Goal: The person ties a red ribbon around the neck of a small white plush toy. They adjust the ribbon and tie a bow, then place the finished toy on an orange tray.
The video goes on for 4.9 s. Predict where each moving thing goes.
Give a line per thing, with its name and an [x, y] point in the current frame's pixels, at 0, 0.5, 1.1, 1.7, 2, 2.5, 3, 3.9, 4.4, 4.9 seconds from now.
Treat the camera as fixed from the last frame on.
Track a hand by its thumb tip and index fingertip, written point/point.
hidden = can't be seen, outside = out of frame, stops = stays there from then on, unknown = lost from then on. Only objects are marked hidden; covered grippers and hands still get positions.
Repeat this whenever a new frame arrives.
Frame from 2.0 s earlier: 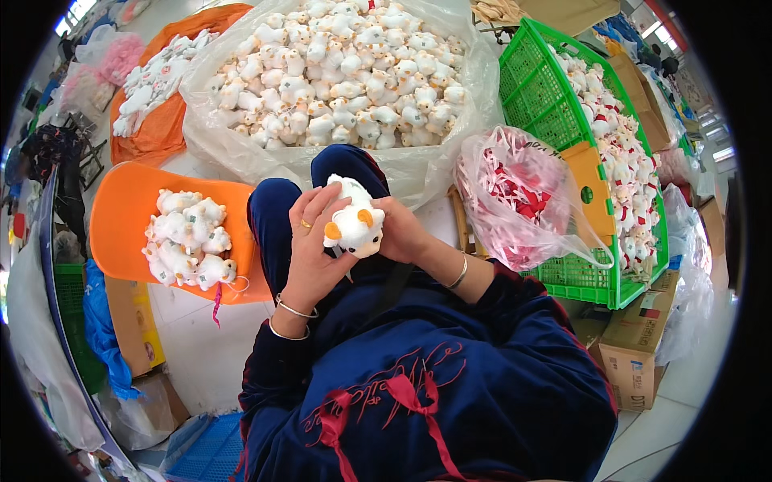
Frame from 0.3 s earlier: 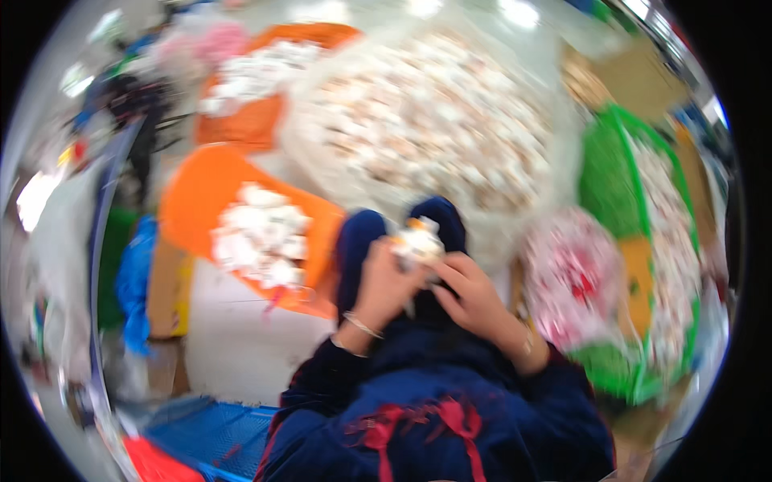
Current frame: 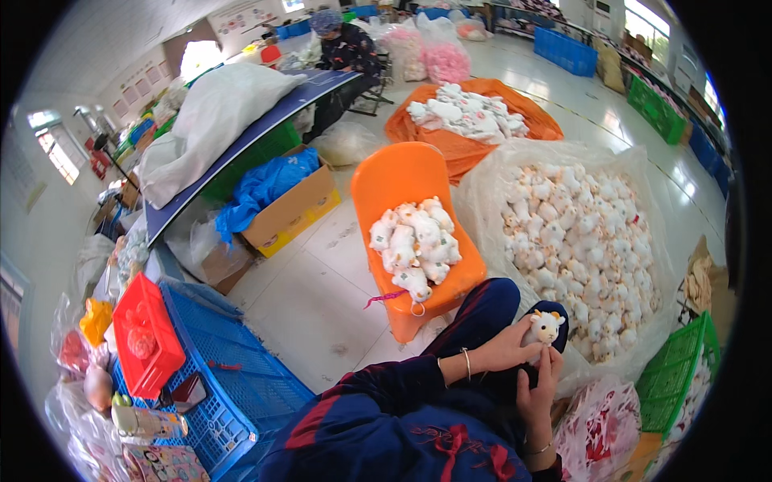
small white plush goat: [543, 331] [532, 336] [503, 363] [489, 365] [490, 365] [488, 359] [507, 383] [481, 368] [447, 335] [429, 322]
red ribbon with pale pink ends: hidden hidden hidden hidden hidden hidden [625, 402] [588, 375] [515, 365] [500, 354]
red ribbon with pale pink ends: hidden hidden hidden hidden hidden hidden hidden [611, 381] [534, 388] [597, 396]
left hand: [538, 345]/[540, 320] [533, 348]/[538, 325] [498, 373]/[517, 350] [482, 372]/[501, 356] [484, 372]/[502, 353] [483, 366]/[497, 350] [494, 392]/[525, 374] [469, 369]/[501, 358] [439, 330]/[463, 318] [424, 316]/[440, 302]
right hand: [522, 374]/[542, 344] [518, 375]/[531, 352] [548, 405]/[550, 398] [590, 441]/[589, 444] [584, 438]/[579, 444] [634, 439]/[623, 447] [682, 397]/[667, 397] [667, 376]/[656, 379] [560, 383]/[556, 382] [604, 411]/[601, 409]

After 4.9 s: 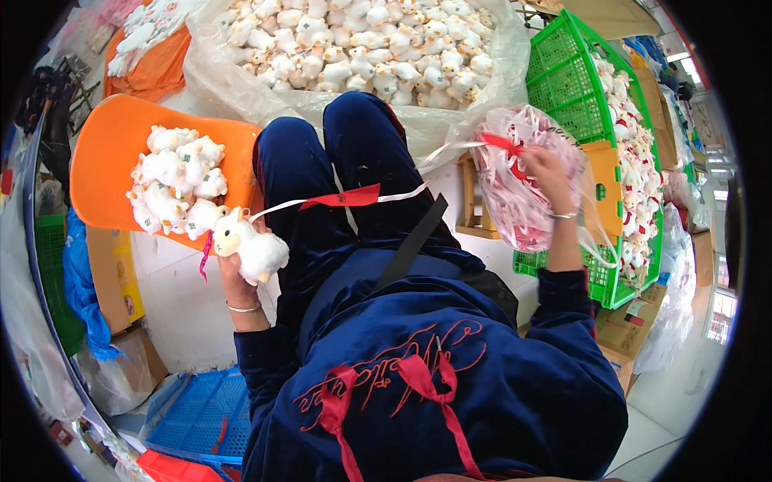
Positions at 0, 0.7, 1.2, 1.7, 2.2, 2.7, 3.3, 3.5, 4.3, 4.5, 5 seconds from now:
small white plush goat: [249, 246] [250, 260] [350, 271] [377, 285] [339, 302] [375, 279] [351, 258] [346, 248] [346, 248] [346, 249] [352, 240]
red ribbon with pale pink ends: [347, 198] [323, 206] [330, 200] [349, 227] [340, 224] [312, 250] hidden hidden [372, 242] stops
left hand: [232, 254]/[241, 213] [240, 275]/[248, 228] [349, 295]/[349, 248] [372, 310]/[377, 264] [341, 328]/[335, 280] [368, 308]/[379, 257] [345, 274]/[351, 249] [338, 258]/[349, 251] [345, 281]/[331, 266] [345, 281]/[334, 263] [354, 262]/[350, 249]
right hand: [523, 155]/[518, 154] [346, 206]/[345, 196] [357, 204]/[356, 201] [374, 204]/[376, 198] [361, 225]/[364, 219] [369, 262]/[363, 257] [366, 250]/[365, 245] [366, 243]/[365, 239] [364, 276]/[370, 249] [365, 273]/[373, 244] [367, 261]/[369, 236]

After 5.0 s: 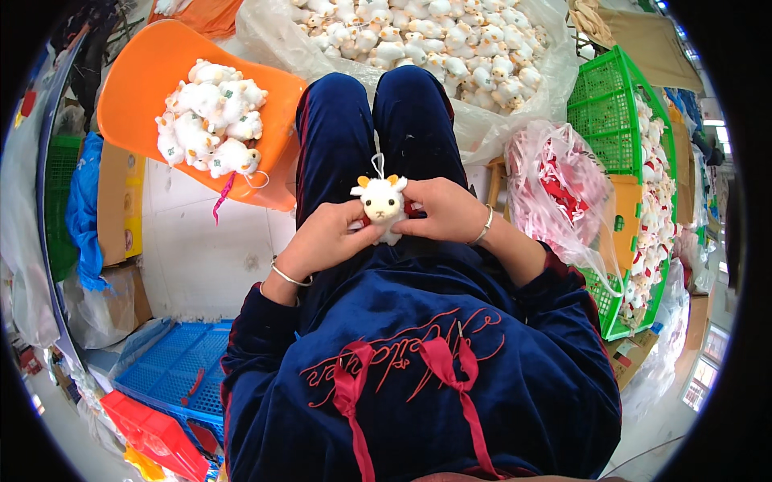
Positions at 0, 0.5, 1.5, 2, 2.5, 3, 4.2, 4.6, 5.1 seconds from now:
small white plush goat: [384, 207] [391, 184] [389, 178] [399, 177] stops
red ribbon with pale pink ends: [403, 210] [370, 188] [373, 174] [391, 175] [390, 167] [384, 165] [384, 163] [387, 165] [391, 165]
left hand: [382, 229]/[379, 217] [390, 195]/[366, 187] [380, 176]/[375, 170] [402, 177]/[397, 171] [397, 170]/[400, 175] [401, 175]/[399, 178] [396, 175]/[397, 167] stops
right hand: [394, 232]/[401, 208] [405, 199]/[415, 191] [397, 181]/[400, 179] [410, 173]/[409, 172] [398, 175]/[396, 173] [402, 168]/[397, 157] [412, 163]/[415, 163] [408, 172]/[413, 170] [408, 179]/[410, 175]

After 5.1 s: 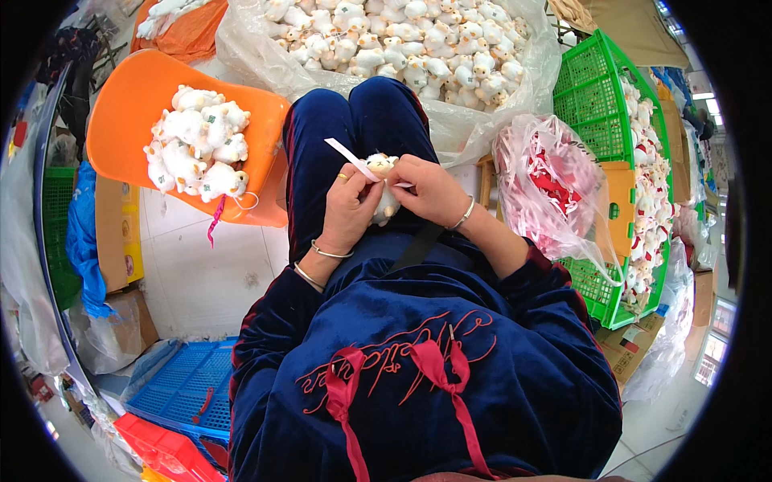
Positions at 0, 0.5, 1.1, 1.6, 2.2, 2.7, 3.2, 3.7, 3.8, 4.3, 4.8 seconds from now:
red ribbon with pale pink ends: [374, 177] [382, 184] [383, 186] [384, 184] [381, 182] [386, 180] [399, 179] [393, 185] [394, 184] [375, 175] [383, 179]
right hand: [392, 190]/[394, 185] [390, 189]/[390, 194] [385, 188]/[393, 196] [390, 195]/[390, 180] [389, 184]/[390, 179] [395, 175]/[398, 173] [392, 171]/[388, 173] [385, 178]/[380, 184] [391, 172]/[383, 182] [402, 186]/[401, 173] [394, 188]/[394, 175]

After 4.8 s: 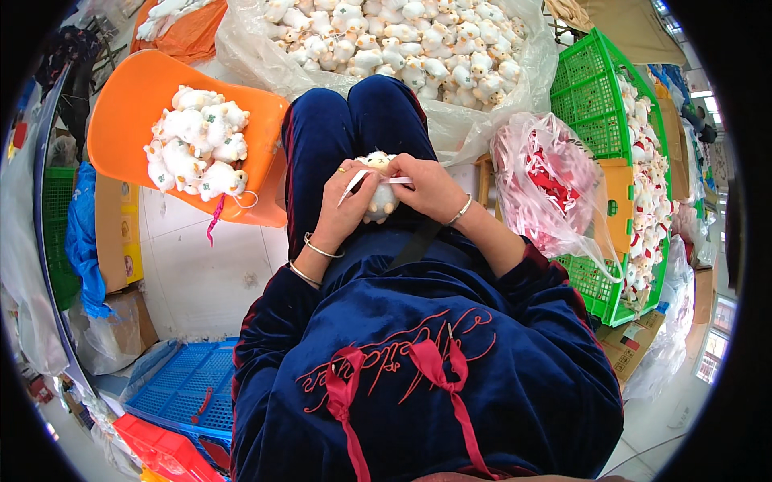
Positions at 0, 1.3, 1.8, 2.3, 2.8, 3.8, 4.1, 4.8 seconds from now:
red ribbon with pale pink ends: [381, 177] [384, 188] [380, 186] [380, 179] [376, 186] [361, 189] stops
left hand: [376, 177]/[380, 177] [374, 206]/[385, 198] [374, 180]/[375, 171] [374, 186]/[371, 180] [369, 180]/[371, 172] [348, 176]/[346, 169] [360, 186]/[355, 180] [364, 185]/[361, 189]
right hand: [392, 185]/[392, 173] [389, 191]/[394, 186] [383, 178]/[387, 174] [382, 178]/[388, 174] [377, 186]/[380, 180] [378, 189]/[379, 182] [377, 190]/[379, 184] [376, 191]/[372, 183]

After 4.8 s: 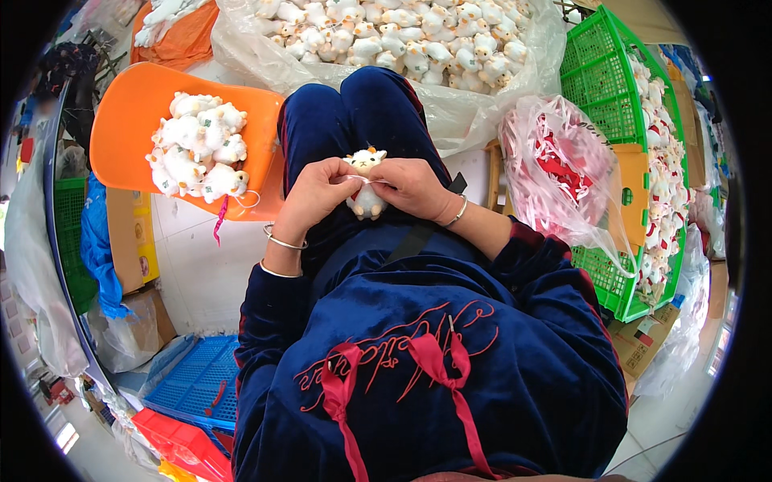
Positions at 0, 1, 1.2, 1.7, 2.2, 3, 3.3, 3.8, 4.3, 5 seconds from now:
small white plush goat: [364, 183] [371, 182] [369, 181] [367, 181] [367, 182] [367, 184] [353, 157] stops
red ribbon with pale pink ends: [362, 181] [381, 179] [378, 178] [359, 186] [368, 175] [362, 189] [342, 169] stops
left hand: [362, 180]/[360, 184] [369, 179]/[358, 187] [371, 179]/[356, 188] [370, 185]/[345, 195] [370, 173]/[355, 190] [354, 180]/[347, 183] [327, 155]/[333, 166] [283, 154]/[294, 165] [337, 169]/[346, 174] [334, 172]/[325, 157]
right hand: [374, 186]/[370, 177] [394, 175]/[404, 186] [393, 176]/[401, 189] [368, 177]/[369, 188] [373, 176]/[363, 173] [381, 188]/[380, 184] [354, 163]/[357, 161] [356, 161]/[355, 162] [360, 167]/[357, 165] [365, 167]/[362, 164]

